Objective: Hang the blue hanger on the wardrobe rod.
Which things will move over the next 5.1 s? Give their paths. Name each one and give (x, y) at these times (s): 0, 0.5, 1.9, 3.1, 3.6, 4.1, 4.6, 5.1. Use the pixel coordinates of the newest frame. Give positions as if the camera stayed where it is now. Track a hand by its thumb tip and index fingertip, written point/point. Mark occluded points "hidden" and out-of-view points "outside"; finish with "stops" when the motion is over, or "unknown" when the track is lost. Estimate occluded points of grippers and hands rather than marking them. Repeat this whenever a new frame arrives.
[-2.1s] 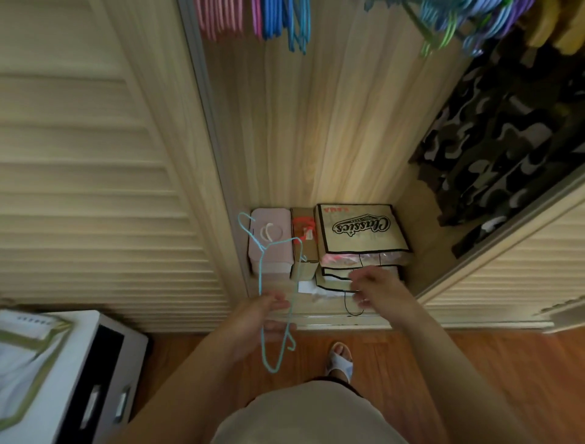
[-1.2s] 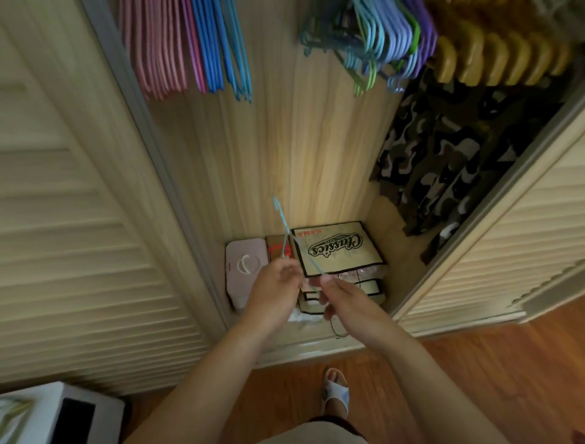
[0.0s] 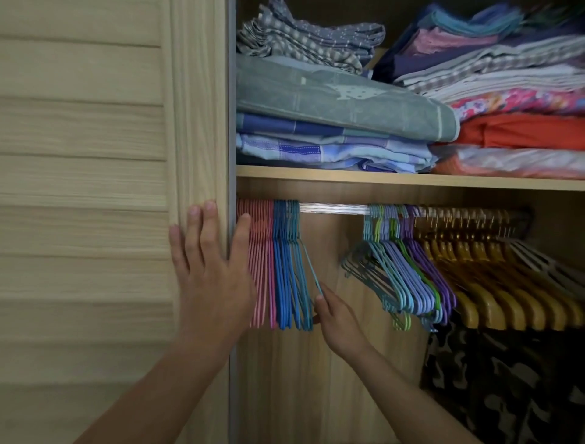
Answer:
light blue wire hanger: (306, 267) (309, 286) stops
light blue wire hanger: hidden hidden (341, 350) outside outside outside (359, 319) (319, 262)
left hand: (232, 256)/(235, 210) (239, 249)/(244, 233) (247, 300)/(249, 300) outside outside outside (231, 290)/(193, 241) (232, 243)/(199, 193)
right hand: (318, 292)/(306, 278) (346, 324)/(345, 322) (376, 348)/(375, 352) outside outside outside (395, 372)/(377, 389) (332, 276)/(324, 285)

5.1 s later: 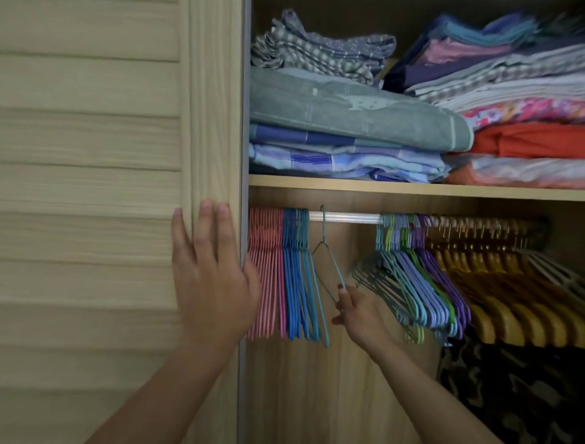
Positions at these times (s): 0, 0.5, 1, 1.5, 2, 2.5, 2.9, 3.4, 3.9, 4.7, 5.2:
light blue wire hanger: (328, 270) (316, 295) stops
light blue wire hanger: hidden hidden hidden hidden (349, 303) outside outside outside outside (359, 391) (364, 309)
left hand: (244, 251)/(212, 202) (241, 248)/(212, 201) (242, 251)/(214, 203) (242, 251)/(213, 203) (245, 263)/(215, 220) outside outside outside outside (251, 330)/(221, 291) (237, 305)/(212, 273)
right hand: (342, 286)/(334, 294) (326, 300)/(324, 303) (404, 298)/(410, 288) (415, 305)/(412, 305) (384, 293)/(380, 287) outside outside outside outside (388, 409)/(370, 411) (389, 326)/(371, 328)

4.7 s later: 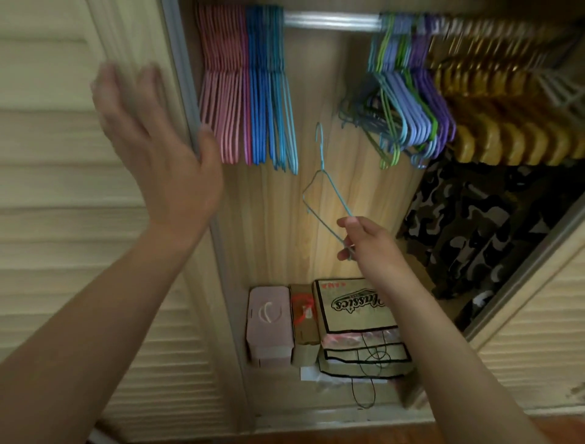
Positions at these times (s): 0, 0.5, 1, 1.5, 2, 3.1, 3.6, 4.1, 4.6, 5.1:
light blue wire hanger: (327, 203) (336, 125) (313, 102) (297, 120) stops
light blue wire hanger: hidden hidden hidden hidden hidden (346, 188) (356, 428) (333, 414) (315, 391) (339, 365)
left hand: (201, 131)/(151, 78) (183, 107)/(135, 55) outside outside outside (170, 9)/outside unknown
right hand: (353, 215)/(336, 220) (365, 137)/(345, 145) (316, 120)/(312, 130) (301, 137)/(302, 123) (403, 117)/(399, 107) (367, 160)/(356, 160) (380, 357)/(370, 365) (411, 333)/(405, 331) (364, 382)/(351, 395) (373, 378)/(347, 383)

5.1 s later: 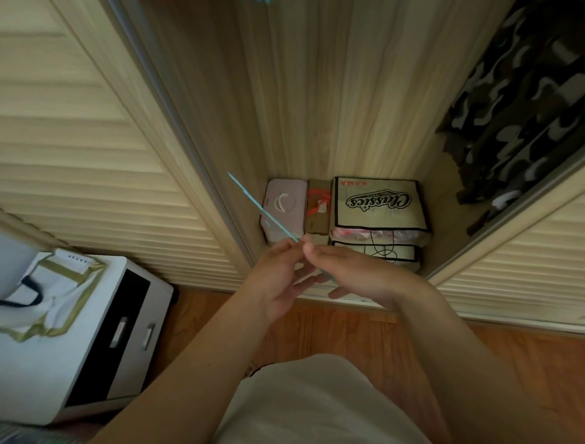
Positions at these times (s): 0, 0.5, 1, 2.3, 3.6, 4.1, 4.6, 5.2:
light blue wire hanger: (283, 231) (319, 164) outside outside stops
light blue wire hanger: hidden hidden hidden outside (282, 68) (248, 255) (235, 262) (254, 228)
left hand: (315, 243)/(314, 252) (265, 166)/(279, 152) outside outside outside unknown
right hand: (303, 240)/(289, 247) (351, 155)/(327, 177) outside outside (338, 54)/(319, 57) (339, 214)/(322, 212) (336, 236)/(326, 232) (281, 231)/(267, 243)

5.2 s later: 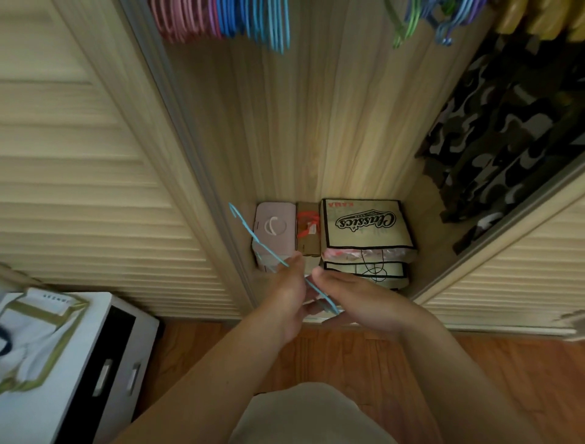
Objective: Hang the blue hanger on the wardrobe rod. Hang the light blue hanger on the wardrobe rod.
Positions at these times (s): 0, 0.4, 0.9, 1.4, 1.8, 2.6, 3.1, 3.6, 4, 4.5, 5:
light blue wire hanger: (285, 265) (291, 259) (339, 155) outside outside outside stops
lavender-blue wire hanger: hidden hidden hidden hidden hidden hidden hidden outside (398, 89) (328, 273) (291, 284)
left hand: (298, 256)/(309, 260) (323, 262)/(327, 275) (182, 112)/(183, 89) outside outside outside outside outside outside (288, 297)/(270, 281) (251, 309)/(253, 334)
right hand: (311, 267)/(293, 278) (300, 291)/(294, 305) (358, 170)/(342, 192) outside/(334, 12) outside (329, 75)/(327, 62) outside outside outside (380, 207)/(364, 216) (404, 215)/(396, 219)

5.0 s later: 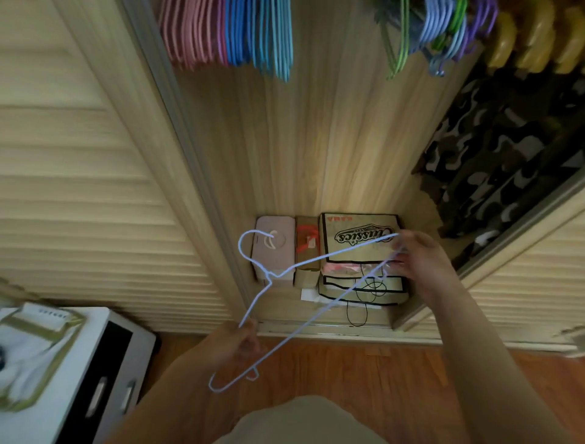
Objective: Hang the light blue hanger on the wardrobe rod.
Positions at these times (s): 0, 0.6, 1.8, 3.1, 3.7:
lavender-blue wire hanger: (292, 302) (286, 279) (336, 228) outside outside
left hand: (252, 327)/(255, 353) (295, 266)/(309, 271) (234, 204)/(240, 192) outside outside
right hand: (404, 235)/(395, 238) (324, 279)/(307, 292) (355, 240)/(342, 249) (281, 8)/(273, 20) (256, 45)/(254, 41)

